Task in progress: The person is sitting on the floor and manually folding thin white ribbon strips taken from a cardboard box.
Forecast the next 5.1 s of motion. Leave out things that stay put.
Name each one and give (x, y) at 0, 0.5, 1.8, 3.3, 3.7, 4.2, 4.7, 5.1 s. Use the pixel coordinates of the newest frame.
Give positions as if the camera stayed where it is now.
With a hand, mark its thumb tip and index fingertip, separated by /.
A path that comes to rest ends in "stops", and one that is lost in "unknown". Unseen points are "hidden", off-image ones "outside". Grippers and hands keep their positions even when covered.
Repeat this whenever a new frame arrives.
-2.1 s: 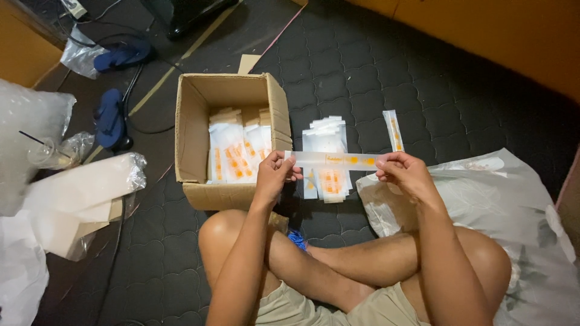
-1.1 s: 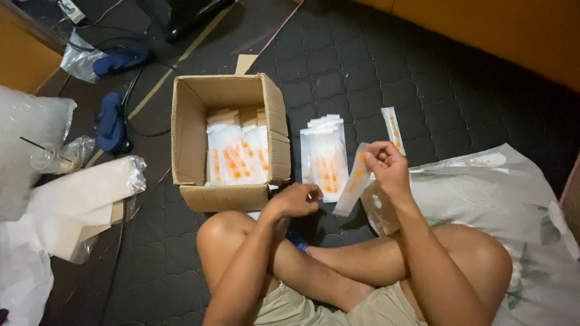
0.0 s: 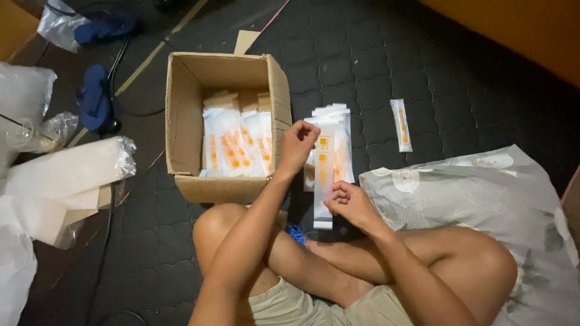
translucent white strip with orange print: (324, 177) (324, 180) (354, 154) (347, 153) (348, 153) (371, 159) (345, 186) (338, 177)
left hand: (318, 130)/(317, 132) (320, 135)/(319, 137) (299, 153)/(298, 151) (295, 156)/(294, 154) (295, 155)/(295, 153) (320, 181)/(318, 179) (339, 169)/(339, 164) (333, 142)/(331, 143)
right hand: (328, 205)/(329, 192) (328, 209)/(326, 197) (385, 158)/(390, 159) (382, 156)/(386, 154) (382, 157)/(386, 154) (399, 150)/(405, 148) (344, 167)/(347, 160) (337, 180)/(342, 168)

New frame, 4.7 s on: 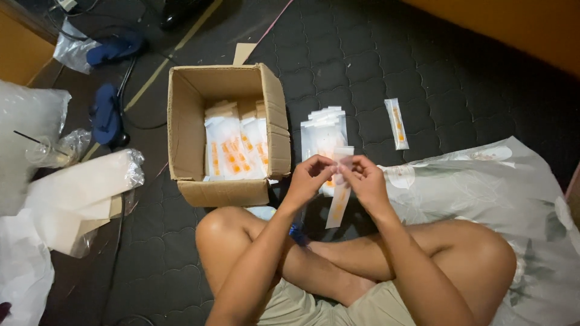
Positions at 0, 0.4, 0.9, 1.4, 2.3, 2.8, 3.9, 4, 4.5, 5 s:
translucent white strip with orange print: (342, 187) (334, 178) (329, 165) (325, 166) (330, 178) (341, 173) (322, 172) stops
left hand: (335, 170)/(335, 165) (328, 144)/(326, 145) (321, 133)/(320, 133) (316, 135)/(316, 134) (323, 159)/(319, 146) (333, 166)/(337, 157) (323, 135)/(322, 136) (323, 135)/(322, 137) (323, 137)/(322, 139) (309, 135)/(311, 135)
right hand: (340, 168)/(342, 161) (334, 181)/(338, 169) (333, 208)/(334, 191) (329, 210)/(331, 196) (340, 187)/(340, 184) (357, 165)/(343, 163) (329, 205)/(325, 207) (330, 205)/(325, 207) (329, 205)/(325, 208) (337, 205)/(337, 201)

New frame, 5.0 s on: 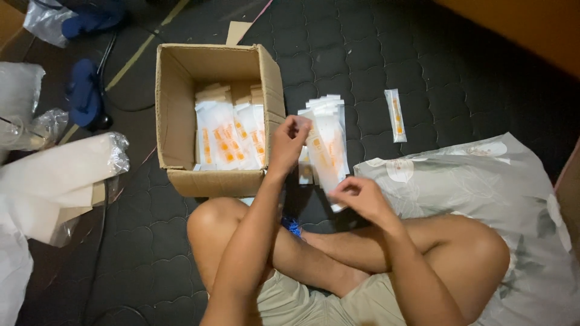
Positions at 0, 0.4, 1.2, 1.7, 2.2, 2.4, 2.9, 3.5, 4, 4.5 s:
translucent white strip with orange print: (323, 162) (345, 152) (359, 153) (350, 149) (350, 149) (351, 149) (366, 172) (336, 180) (327, 152) (325, 152)
left hand: (307, 124)/(310, 124) (291, 144)/(296, 144) (307, 154)/(313, 151) (296, 149)/(300, 145) (296, 147)/(301, 144) (296, 148)/(300, 145) (324, 195)/(337, 187) (335, 155)/(335, 156) (320, 119)/(320, 120) (319, 120)/(319, 121)
right hand: (334, 198)/(335, 193) (377, 158)/(385, 148) (373, 154)/(378, 156) (383, 151)/(387, 152) (385, 152)/(388, 151) (385, 153)/(388, 152) (382, 150)/(388, 145) (340, 169)/(344, 156) (330, 193)/(334, 181) (327, 198)/(329, 192)

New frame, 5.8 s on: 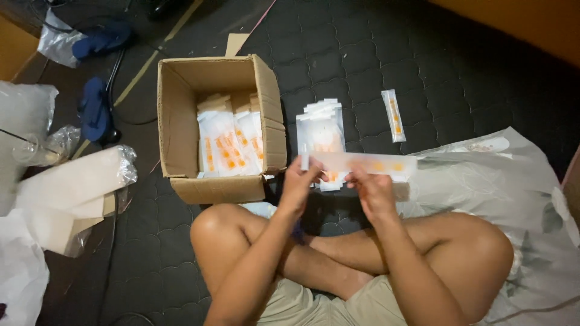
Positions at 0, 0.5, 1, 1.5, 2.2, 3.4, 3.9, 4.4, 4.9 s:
translucent white strip with orange print: (359, 164) (352, 161) (328, 157) (328, 157) (352, 178) (325, 162) (323, 168) (321, 168) (348, 177)
left hand: (322, 165)/(318, 165) (315, 164)/(310, 162) (294, 160)/(290, 157) (293, 160)/(289, 159) (325, 197)/(325, 192) (316, 118)/(314, 121) (311, 126)/(310, 129) (309, 127)/(309, 129) (336, 173)/(339, 159)
right hand: (355, 168)/(353, 173) (367, 163)/(370, 164) (378, 159)/(380, 157) (376, 158)/(378, 157) (387, 153)/(392, 152) (332, 191)/(334, 180) (330, 196)/(330, 191) (327, 200)/(329, 198) (366, 171)/(350, 173)

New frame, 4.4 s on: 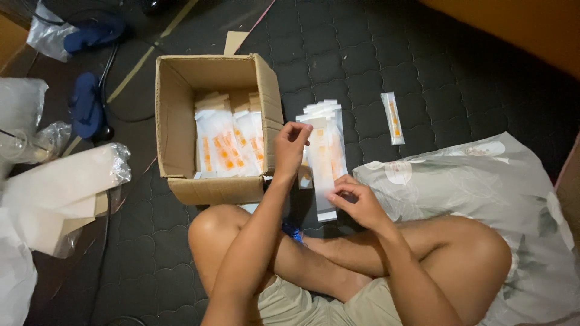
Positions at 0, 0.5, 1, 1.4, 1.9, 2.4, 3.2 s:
translucent white strip with orange print: (323, 168) (349, 178) (338, 165) (328, 158) (322, 155) (316, 159) (317, 156)
left hand: (311, 127)/(310, 129) (336, 174)/(340, 159) (334, 143)/(333, 142) (324, 125)/(323, 125) (318, 121)/(317, 120) (312, 129)/(310, 129) (313, 135)/(312, 112)
right hand: (328, 200)/(330, 199) (369, 172)/(352, 174) (348, 169)/(336, 166) (340, 182)/(328, 183) (333, 194)/(321, 199) (319, 190)/(315, 196) (315, 191)/(316, 191)

